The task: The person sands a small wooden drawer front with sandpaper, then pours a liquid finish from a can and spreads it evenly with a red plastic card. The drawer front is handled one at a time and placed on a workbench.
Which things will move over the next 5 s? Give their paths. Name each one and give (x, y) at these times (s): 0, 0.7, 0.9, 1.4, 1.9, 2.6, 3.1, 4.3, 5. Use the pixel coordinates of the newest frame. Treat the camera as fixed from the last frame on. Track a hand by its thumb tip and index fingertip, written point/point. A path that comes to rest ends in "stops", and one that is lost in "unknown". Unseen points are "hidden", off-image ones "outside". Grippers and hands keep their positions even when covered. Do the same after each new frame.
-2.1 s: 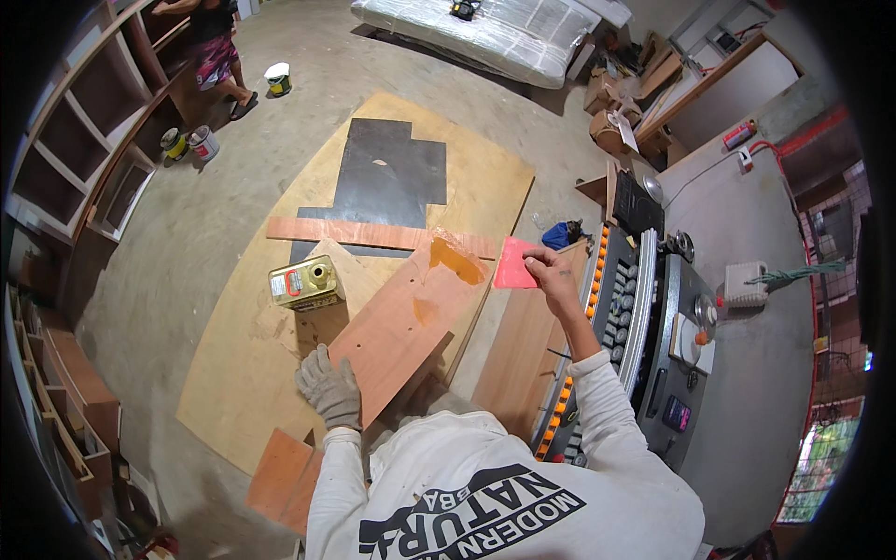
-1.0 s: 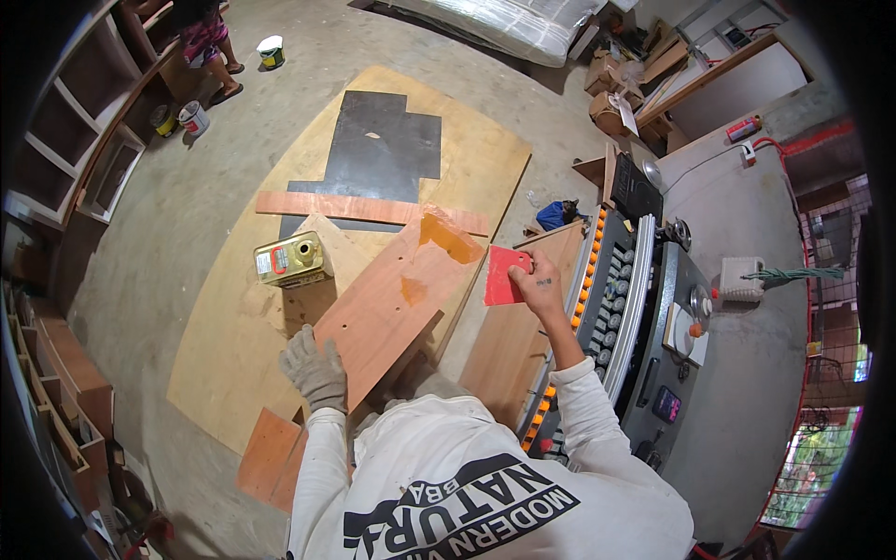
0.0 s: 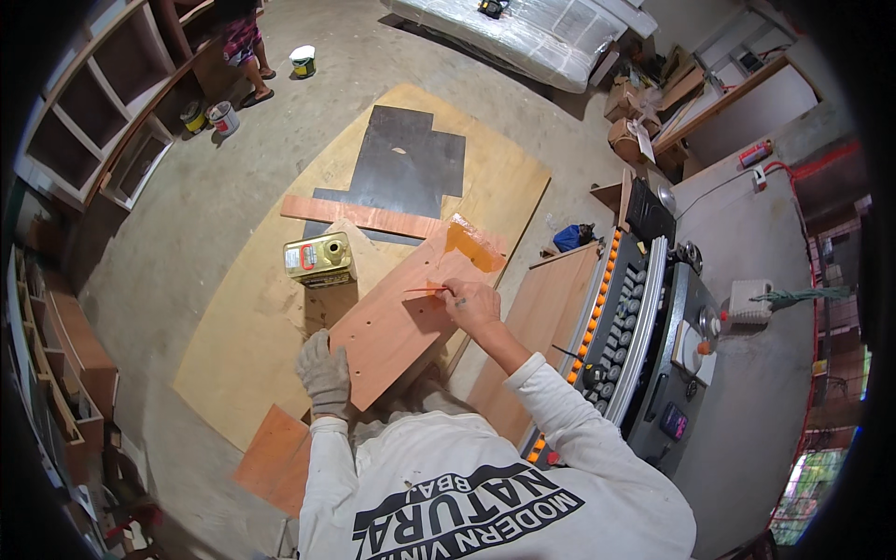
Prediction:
red plastic card: (427, 290) (482, 245) (477, 247) (442, 278) (333, 372) (416, 329) (427, 314) (483, 260) (487, 308)
left hand: (342, 349)/(324, 332) (335, 354)/(333, 342) (334, 357)/(330, 344) (293, 329)/(299, 328) (216, 296)/(213, 296) (218, 305)/(219, 311) (250, 430)/(249, 439) (266, 423)/(267, 431) (313, 464)/(312, 470)
right hand: (444, 295)/(448, 290) (495, 253)/(497, 242) (491, 255)/(491, 247) (456, 288)/(453, 282) (339, 395)/(339, 385) (423, 348)/(424, 332) (449, 330)/(442, 318) (506, 269)/(495, 261) (505, 302)/(494, 297)

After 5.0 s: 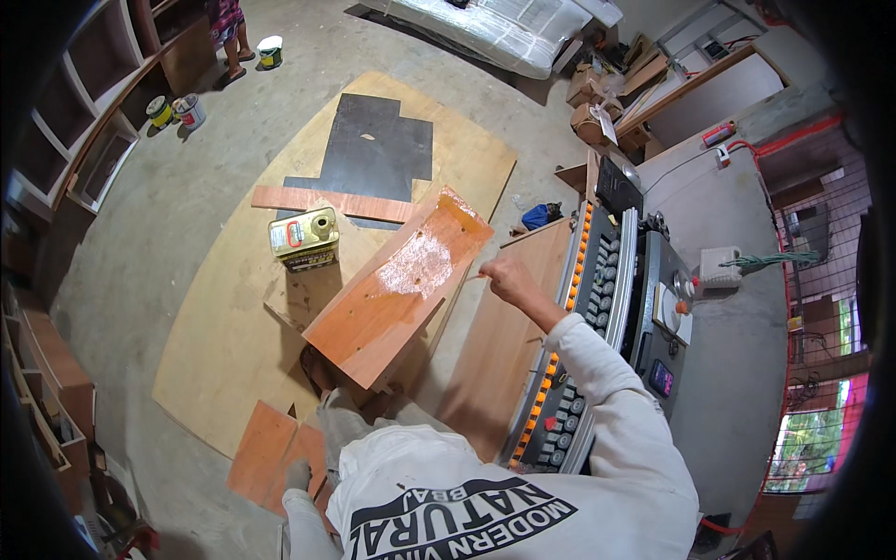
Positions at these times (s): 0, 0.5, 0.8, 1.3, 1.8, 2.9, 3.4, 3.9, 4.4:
red plastic card: (477, 276) (450, 326) (470, 234) (454, 259) (458, 237) (415, 294) (475, 232) (469, 239) (387, 343)
left hand: (307, 459)/(307, 466) (301, 440)/(302, 444) (303, 459)/(302, 463) (308, 441)/(308, 448) (308, 467)/(308, 472) (314, 468)/(315, 471) (313, 457)/(314, 456) (310, 472)/(310, 472) (309, 457)/(311, 456)
right hand: (494, 269)/(483, 265) (474, 310)/(458, 306) (485, 242)/(473, 230) (465, 273)/(456, 259) (468, 243)/(464, 239) (440, 303)/(426, 294) (489, 243)/(477, 233) (479, 234)/(473, 225) (416, 340)/(396, 329)

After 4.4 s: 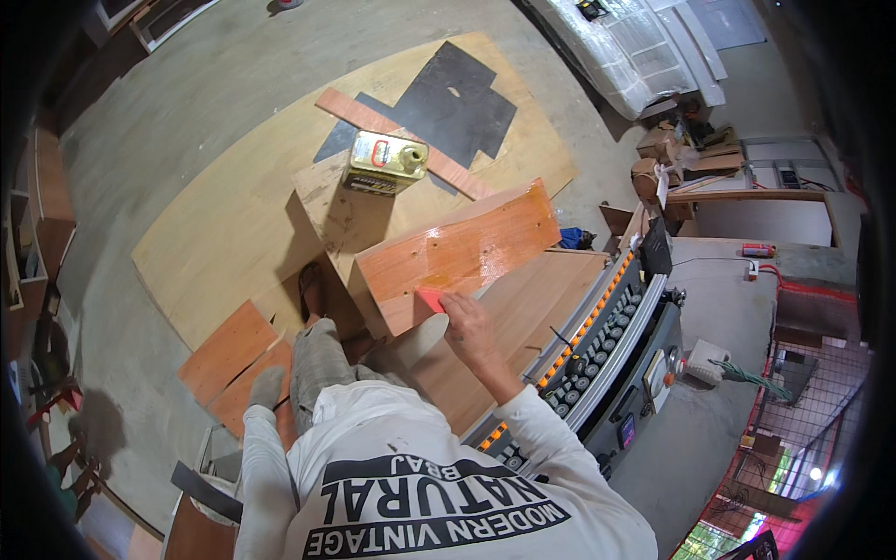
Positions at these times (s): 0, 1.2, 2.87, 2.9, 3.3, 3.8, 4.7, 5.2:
red plastic card: (433, 300) (425, 319) (359, 322) (358, 324) (504, 234) (376, 299) (511, 248) (561, 232)
left hand: (279, 377)/(281, 376) (265, 352)/(265, 355) (293, 412)/(293, 410) (293, 413)/(293, 411) (293, 414)/(292, 411) (294, 407)/(293, 407) (284, 402)/(280, 401) (283, 416)/(280, 419)
right hand: (461, 308)/(449, 291) (445, 329)/(432, 317) (389, 324)/(386, 316) (390, 325)/(387, 316) (503, 241)/(503, 238) (392, 311)/(383, 298) (509, 257)/(510, 248) (573, 235)/(570, 230)

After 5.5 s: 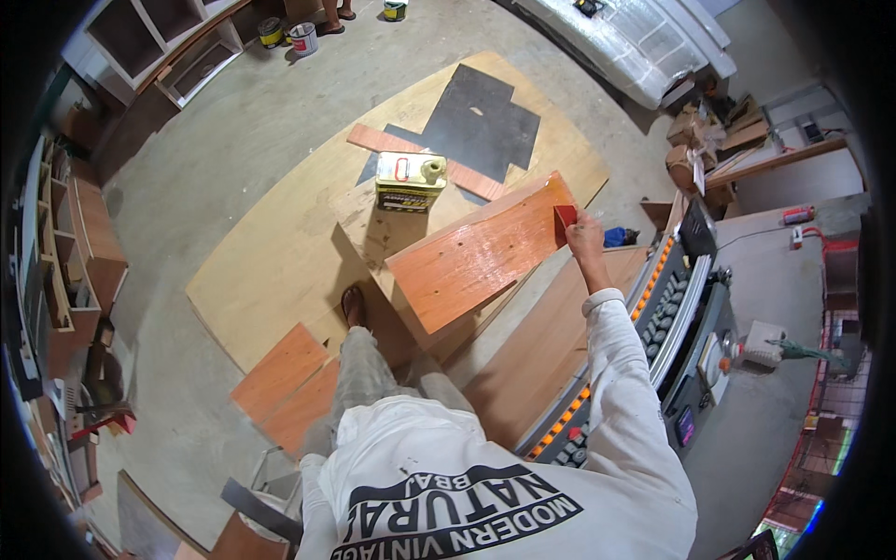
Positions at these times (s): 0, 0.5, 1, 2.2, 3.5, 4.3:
red plastic card: (566, 217) (386, 290) (565, 232) (550, 198) (548, 212) (509, 231)
left hand: (332, 425)/(332, 425) (268, 304)/(267, 312) (229, 224)/(223, 231) (298, 135)/(294, 142) (302, 130)/(297, 136) (305, 131)/(300, 138)
right hand: (570, 220)/(567, 216) (408, 302)/(407, 295) (569, 244)/(573, 236) (544, 199)/(549, 202) (551, 220)/(557, 217) (506, 233)/(511, 239)

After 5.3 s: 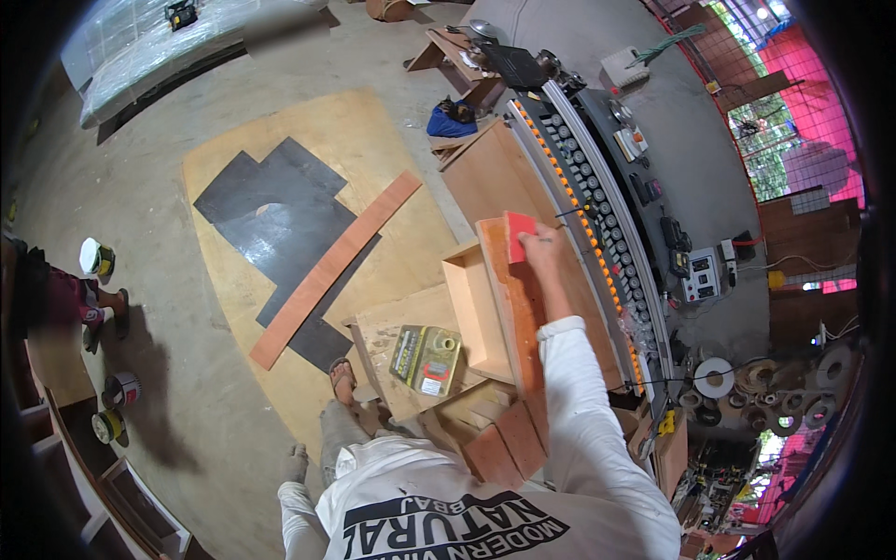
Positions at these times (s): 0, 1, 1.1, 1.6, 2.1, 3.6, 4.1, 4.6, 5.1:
red plastic card: (519, 235) (553, 260) (548, 267) (512, 255) (523, 292) (533, 286) (500, 353) (519, 351) (515, 328)
left hand: (302, 443)/(306, 447) (321, 440)/(322, 440) (318, 449)/(323, 450) (297, 440)/(298, 445) (315, 448)/(316, 453) (295, 431)/(299, 436) (295, 423)/(296, 426) (292, 427)/(293, 430) (318, 462)/(318, 465)
right hand: (518, 237)/(519, 230) (556, 262)/(550, 251) (552, 270)/(544, 259) (520, 256)/(521, 249) (526, 302)/(526, 299) (536, 284)/(537, 275) (515, 349)/(515, 342) (522, 356)/(524, 351) (527, 328)/(527, 327)

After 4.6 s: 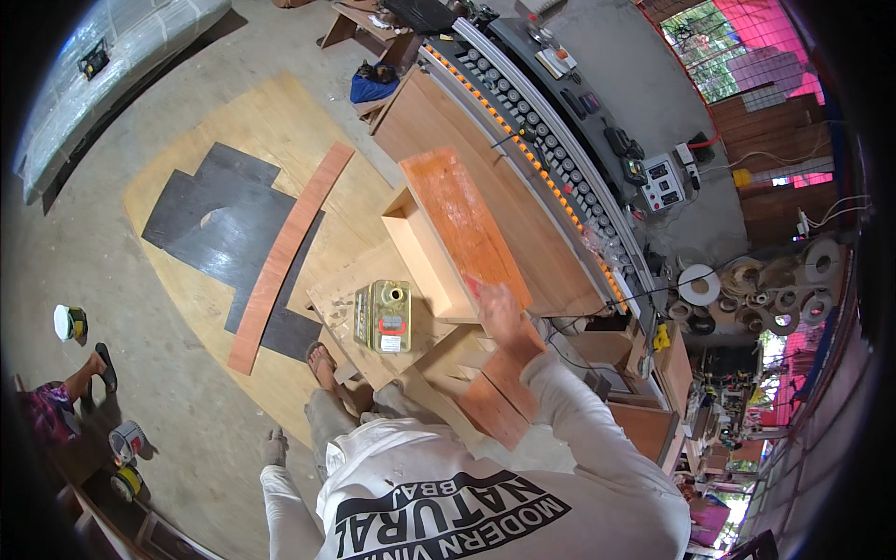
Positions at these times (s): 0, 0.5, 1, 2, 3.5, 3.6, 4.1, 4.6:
red plastic card: (475, 287) (467, 264) (484, 316) (429, 175) (503, 332) (519, 315) (459, 185) (444, 186)
left hand: (278, 423)/(281, 427) (314, 453)/(315, 456) (358, 480)/(359, 483) (302, 440)/(304, 443) (301, 395)/(304, 399) (301, 384)/(302, 390) (275, 391)/(277, 397) (286, 410)/(289, 415)
right hand: (479, 291)/(481, 286) (479, 262)/(479, 260) (486, 314)/(485, 312) (444, 172)/(430, 164) (511, 329)/(513, 327) (521, 315)/(522, 317) (478, 191)/(463, 182) (464, 185)/(454, 184)

